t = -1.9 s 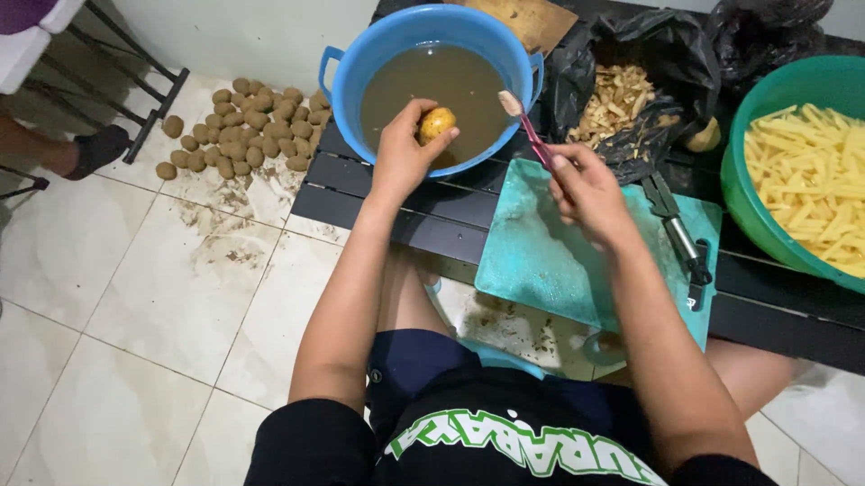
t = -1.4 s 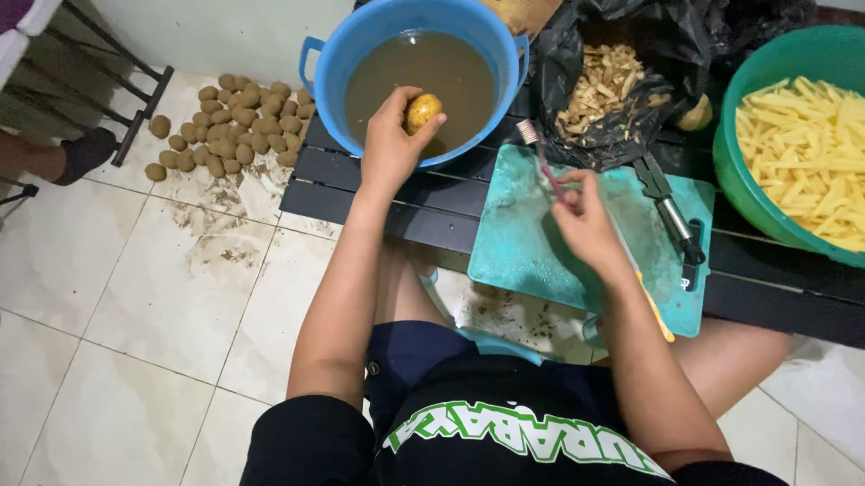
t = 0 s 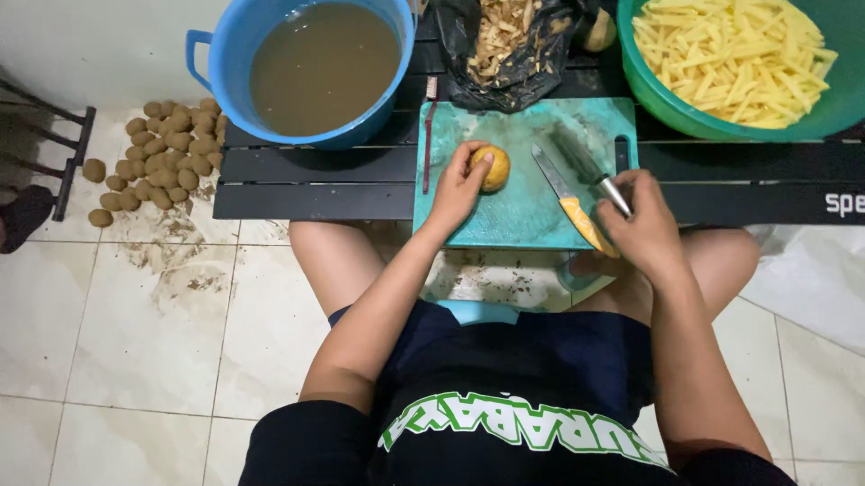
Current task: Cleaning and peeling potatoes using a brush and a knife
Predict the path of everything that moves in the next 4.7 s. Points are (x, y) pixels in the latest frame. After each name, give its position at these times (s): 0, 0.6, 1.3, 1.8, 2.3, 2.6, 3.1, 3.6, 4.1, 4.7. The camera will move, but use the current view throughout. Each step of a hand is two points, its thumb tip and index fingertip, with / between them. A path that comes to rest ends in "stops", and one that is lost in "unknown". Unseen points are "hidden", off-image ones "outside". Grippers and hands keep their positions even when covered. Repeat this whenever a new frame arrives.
yellow-brown potato: (489, 167) (488, 172) (483, 164) (484, 166) (482, 161) (468, 156) (463, 148) (461, 163) (471, 166) (469, 172)
wide steel peeler knife with black handle: (591, 167) (585, 161) (548, 173) (560, 167) (561, 167) (515, 187) (476, 189) (479, 183) (503, 163) (490, 177)
small knife with yellow handle: (570, 204) (586, 180) (595, 162) stops
left hand: (490, 156)/(488, 143) (488, 163)/(487, 147) (490, 172)/(480, 136) (498, 180)/(479, 143) (482, 165)/(474, 138) (453, 149)/(460, 138) (430, 141)/(453, 143) (441, 146)/(457, 146) (452, 150)/(464, 145) (453, 155)/(460, 157)
right hand: (595, 205)/(614, 183) (586, 198)/(609, 183) (567, 183)/(543, 191) (555, 198)/(577, 184) (560, 196)/(571, 189) (531, 208)/(538, 200) (487, 216)/(500, 202) (489, 207)/(503, 200) (514, 185)/(520, 179) (500, 202)/(511, 194)

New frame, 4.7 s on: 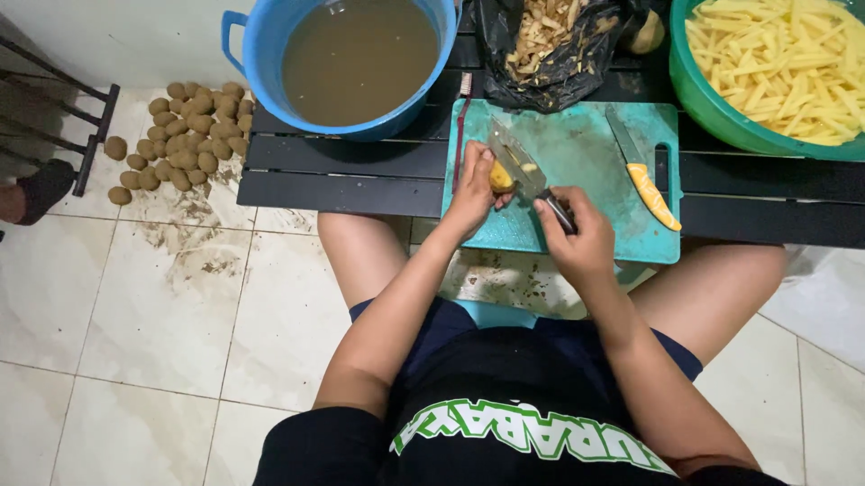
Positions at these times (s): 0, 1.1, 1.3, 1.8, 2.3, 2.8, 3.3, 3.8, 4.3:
wide steel peeler knife with black handle: (531, 180) (532, 198) (534, 194) (539, 161) (536, 190) (520, 181) (530, 190) (528, 177) (540, 153)
left hand: (487, 154)/(494, 157) (484, 152)/(501, 145) (485, 154)/(500, 144) (506, 165)/(518, 154) (479, 148)/(496, 138) (475, 151)/(493, 145) (479, 155)/(492, 141) (484, 156)/(494, 141) (488, 153)/(510, 142)
right hand: (536, 206)/(548, 198) (540, 224)/(556, 218) (539, 218)/(551, 214) (545, 187)/(552, 184) (543, 214)/(550, 208) (524, 204)/(533, 199) (535, 212)/(545, 207) (532, 199)/(540, 195) (547, 172)/(554, 169)

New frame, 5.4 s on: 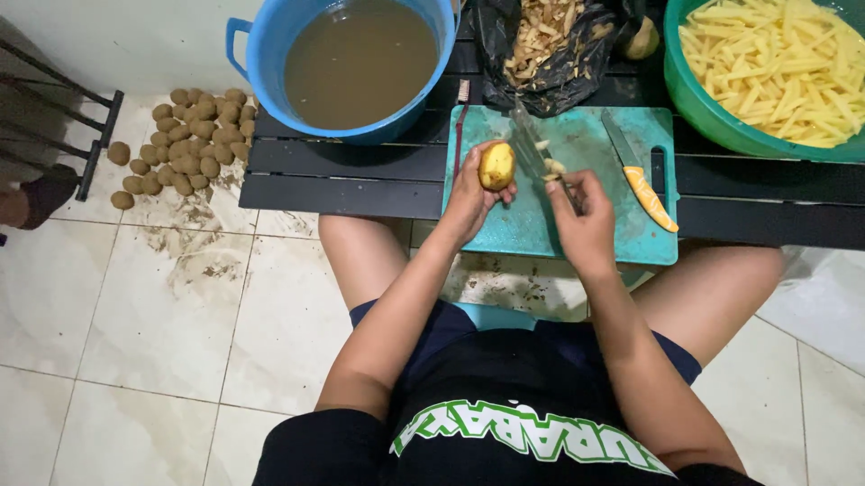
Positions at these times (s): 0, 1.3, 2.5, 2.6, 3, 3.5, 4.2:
yellow-brown potato: (496, 166) (511, 177) (503, 177) (508, 167) (510, 180) (511, 171) (513, 173)
wide steel peeler knife with black handle: (545, 162) (543, 144) (537, 183) (529, 200) (540, 184) (533, 201) (553, 169)
left hand: (476, 151)/(502, 143) (489, 157)/(515, 153) (481, 160)/(501, 149) (482, 160)/(498, 147) (492, 167)/(507, 153) (488, 164)/(502, 148) (500, 165)/(504, 152)
right hand: (552, 188)/(559, 185) (547, 171)/(557, 172) (542, 206)/(554, 203) (535, 224)/(550, 219) (544, 206)/(557, 204) (544, 225)/(553, 226) (563, 196)/(568, 196)

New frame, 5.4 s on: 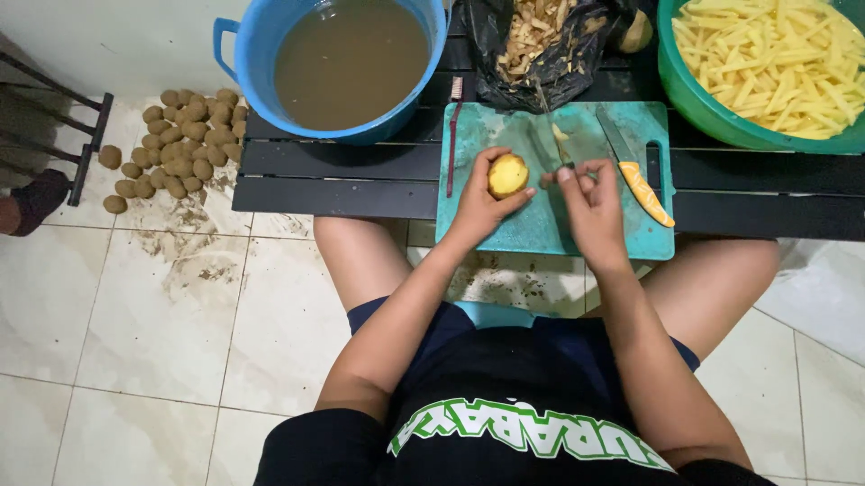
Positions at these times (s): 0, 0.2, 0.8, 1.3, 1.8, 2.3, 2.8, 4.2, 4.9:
wide steel peeler knife with black handle: (561, 151) (540, 181) (535, 195) (559, 171) (540, 200) (542, 188) (564, 173) (534, 192) (531, 208)
left hand: (531, 195)/(502, 150) (529, 194)/(504, 150) (523, 198)/(495, 151) (537, 201)/(513, 153) (528, 199)/(501, 153) (536, 201)/(508, 158) (524, 190)/(502, 144) (487, 168)/(496, 160) (481, 165)/(495, 157)
right hand: (563, 170)/(573, 172) (548, 205)/(564, 203) (544, 221)/(560, 226) (565, 197)/(578, 201) (552, 224)/(569, 227) (553, 210)/(567, 215) (576, 197)/(585, 203) (544, 211)/(552, 219) (538, 233)/(556, 234)

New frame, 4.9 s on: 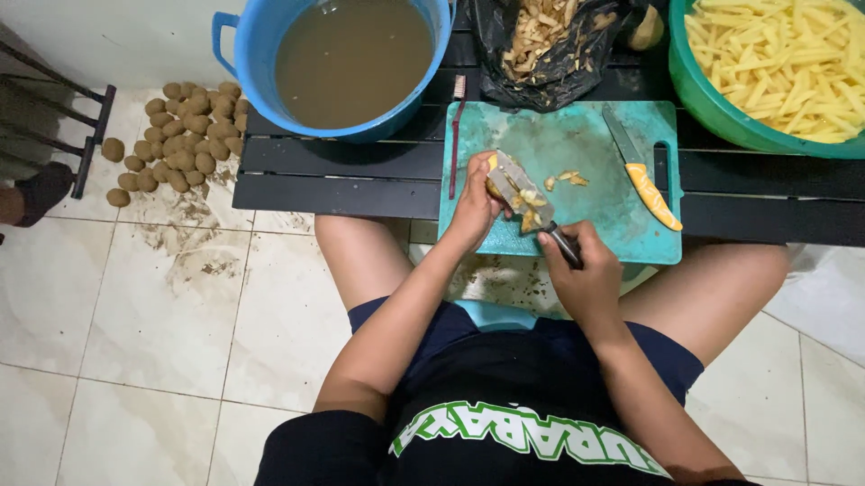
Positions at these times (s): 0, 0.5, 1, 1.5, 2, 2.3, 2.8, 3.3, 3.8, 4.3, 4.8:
wide steel peeler knife with black handle: (534, 211) (556, 177) (539, 206) (556, 187) (529, 203) (543, 185) (520, 211) (524, 196) (539, 204) (525, 202) (525, 190)
right hand: (540, 236)/(559, 238) (563, 200)/(574, 206) (546, 229)/(560, 234) (564, 209)/(576, 214) (537, 229)/(551, 232) (548, 207)/(558, 210) (530, 233)/(544, 238) (534, 218)/(547, 224) (552, 228)/(564, 230) (536, 226)/(551, 230) (537, 211)/(549, 216)

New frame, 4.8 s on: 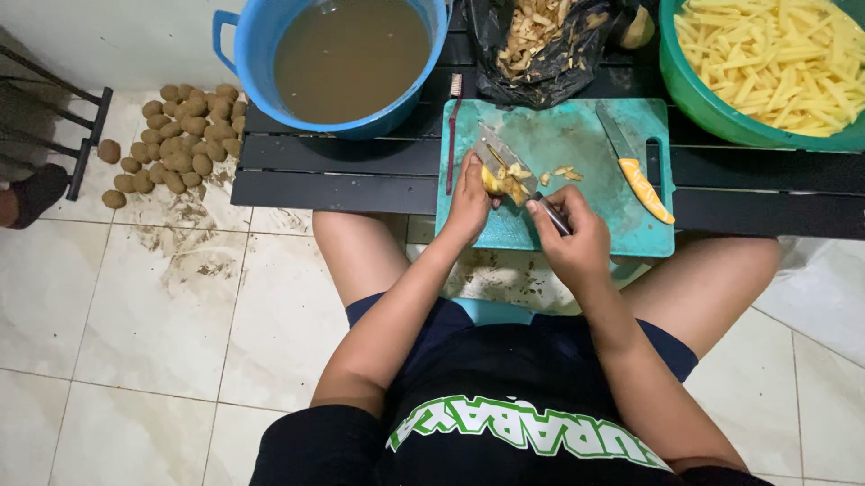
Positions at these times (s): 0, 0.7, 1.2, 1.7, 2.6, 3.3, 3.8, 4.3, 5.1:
wide steel peeler knife with black handle: (522, 184) (539, 147) (531, 197) (518, 198) (552, 178) (529, 188) (546, 152) (535, 201) (540, 182)
left hand: (470, 161)/(484, 153) (487, 159)/(508, 149) (472, 153)/(490, 136) (468, 151)/(487, 141) (484, 157)/(501, 149) (469, 159)/(487, 156) (489, 160)/(511, 151) (479, 155)/(494, 152) (489, 158)/(504, 148)
right hand: (534, 204)/(545, 209) (553, 164)/(559, 172) (542, 223)/(554, 226) (525, 221)/(540, 227) (565, 193)/(568, 199) (536, 213)/(547, 221) (557, 175)/(562, 182) (546, 220)/(550, 230) (551, 206)/(561, 210)

